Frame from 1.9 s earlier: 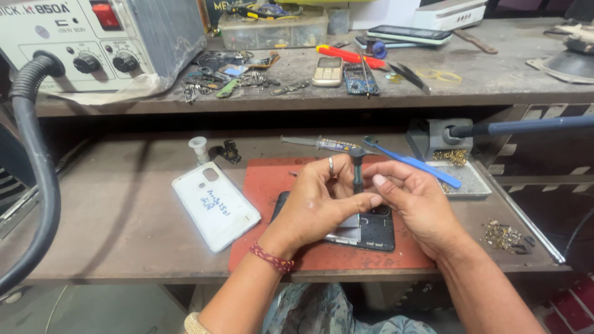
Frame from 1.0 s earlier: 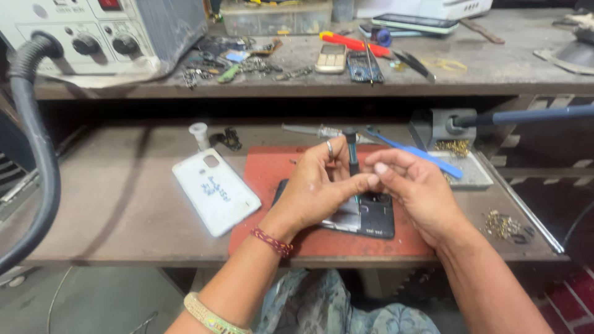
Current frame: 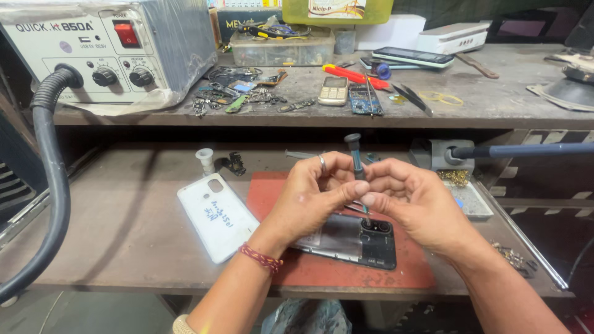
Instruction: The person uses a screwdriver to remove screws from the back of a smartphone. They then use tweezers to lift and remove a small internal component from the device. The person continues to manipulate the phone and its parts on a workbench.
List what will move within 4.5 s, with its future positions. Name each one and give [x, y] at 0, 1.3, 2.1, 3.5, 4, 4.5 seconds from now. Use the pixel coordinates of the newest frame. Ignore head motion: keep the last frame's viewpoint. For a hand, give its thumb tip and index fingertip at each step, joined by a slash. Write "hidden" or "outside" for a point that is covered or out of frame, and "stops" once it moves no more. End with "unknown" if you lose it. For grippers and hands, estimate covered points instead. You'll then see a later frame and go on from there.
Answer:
black and teal precision screwdriver: [359, 174] [371, 196] [366, 206] [366, 197] [368, 204] [374, 200]
left hand: [365, 187]/[364, 174] [347, 225]/[352, 212] [351, 188]/[371, 173] [379, 185]/[371, 190] [389, 196]/[374, 192] [379, 223]/[379, 205]
right hand: [366, 198]/[358, 180] [369, 219]/[362, 206] [369, 224]/[357, 219] [385, 179]/[370, 166] [376, 172]/[368, 165] [374, 181]/[367, 172]

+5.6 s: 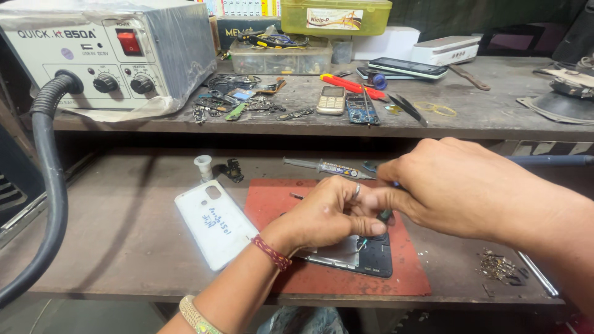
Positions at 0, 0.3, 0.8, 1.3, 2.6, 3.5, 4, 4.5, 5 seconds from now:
black and teal precision screwdriver: [382, 216] [382, 214] [377, 207] [369, 212] [373, 216] [367, 211] [381, 211] [358, 210] [371, 210]
left hand: [382, 233]/[384, 223] [384, 232]/[387, 215] [381, 220]/[385, 215] [372, 220]/[377, 207] [374, 216]/[391, 211] [385, 225]/[380, 214] [384, 223]/[392, 222] [373, 226]/[365, 221] [389, 227]/[361, 220]
right hand: [381, 199]/[408, 200] [385, 204]/[383, 194] [376, 205]/[368, 189] [382, 203]/[366, 191] [396, 207]/[378, 201] [375, 205]/[355, 192] [393, 218]/[376, 198] [381, 199]/[368, 196] [379, 225]/[368, 217]

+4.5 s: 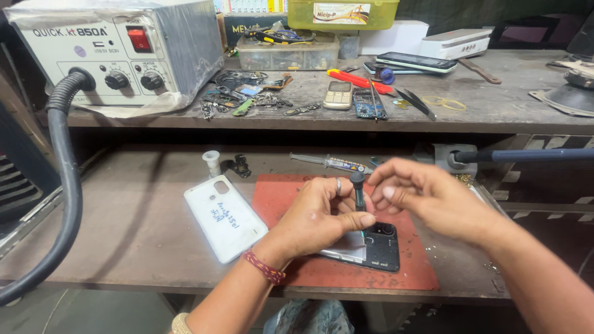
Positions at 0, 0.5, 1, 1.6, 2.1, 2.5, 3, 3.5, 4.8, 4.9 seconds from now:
black and teal precision screwdriver: [360, 204] [373, 204] [358, 203] [359, 205] [363, 206] [363, 201] [353, 199] [359, 195] [367, 198] [368, 200]
left hand: [375, 219]/[368, 214] [391, 220]/[363, 214] [380, 206]/[346, 218] [371, 209]/[375, 194] [371, 218]/[358, 221] [379, 215]/[368, 210] [381, 207]/[345, 215] [382, 208]/[369, 201] [378, 211]/[379, 202] [378, 214]/[372, 212]
right hand: [383, 193]/[370, 190] [381, 219]/[370, 211] [375, 234]/[365, 225] [361, 236]/[351, 219] [379, 232]/[374, 222] [381, 205]/[370, 198] [374, 213]/[367, 209] [380, 213]/[368, 204] [377, 210]/[370, 205] [380, 206]/[373, 207]

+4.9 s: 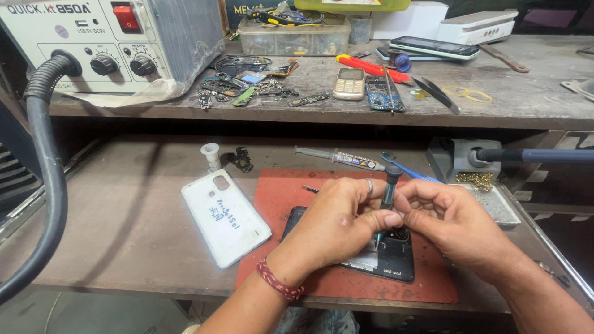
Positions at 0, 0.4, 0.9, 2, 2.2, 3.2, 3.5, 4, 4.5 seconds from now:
black and teal precision screwdriver: [386, 203] [388, 209] [385, 208] [386, 203] [401, 210] [382, 209] [385, 205] [385, 211] [379, 205]
left hand: [398, 220]/[391, 217] [404, 219]/[398, 210] [409, 223]/[381, 223] [396, 204]/[374, 205] [424, 216]/[400, 206] [384, 214]/[374, 202] [401, 215]/[376, 199] [394, 218]/[410, 198] [404, 229]/[365, 204]
right hand: [398, 209]/[390, 209] [403, 211]/[387, 203] [392, 239]/[389, 208] [387, 239]/[376, 226] [396, 233]/[403, 234] [388, 233]/[371, 224] [379, 235]/[386, 232] [386, 233]/[380, 232] [381, 232]/[377, 228]

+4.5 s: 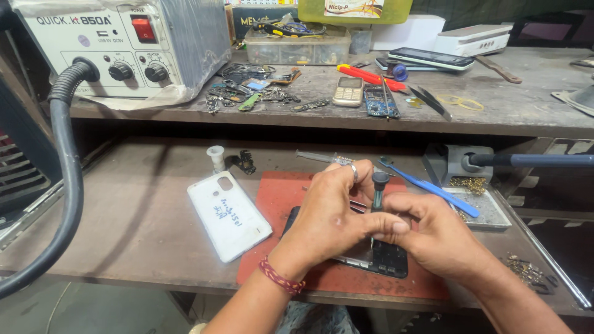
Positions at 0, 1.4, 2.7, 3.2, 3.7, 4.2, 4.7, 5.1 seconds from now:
black and teal precision screwdriver: [376, 207] [385, 207] [406, 190] [401, 174] [377, 170] [392, 182] [392, 213] [388, 220]
left hand: [398, 229]/[361, 205] [396, 221]/[392, 192] [367, 246]/[363, 244] [325, 192]/[327, 190] [303, 194]/[306, 188] [332, 213]/[340, 208] [362, 254]/[373, 222] [363, 255]/[375, 224]
right hand: [378, 234]/[374, 230] [386, 229]/[370, 216] [401, 209]/[395, 202] [396, 194]/[389, 187] [372, 187]/[367, 183] [387, 202]/[378, 197] [387, 232]/[377, 219] [383, 242]/[369, 223]

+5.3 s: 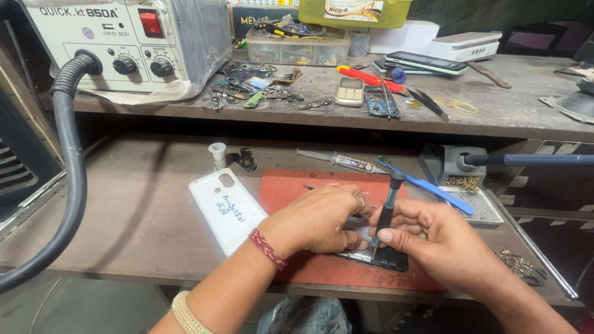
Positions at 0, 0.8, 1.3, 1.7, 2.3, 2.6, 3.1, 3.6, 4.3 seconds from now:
black and teal precision screwdriver: [385, 216] [387, 220] [385, 221] [388, 228] [392, 227] [377, 222] [391, 223] [384, 223] [387, 218]
left hand: [360, 249]/[371, 220] [401, 220]/[378, 220] [405, 227]/[382, 217] [400, 225]/[405, 209] [399, 235]/[408, 217] [394, 234]/[365, 207] [401, 226]/[398, 217] [409, 237]/[389, 196] [409, 223]/[402, 193]
right hand: [381, 237]/[366, 217] [388, 247]/[373, 234] [386, 243]/[385, 244] [387, 251]/[376, 243] [389, 246]/[375, 213] [384, 249]/[382, 240] [388, 242]/[378, 231] [382, 241]/[383, 238] [382, 235]/[373, 225]

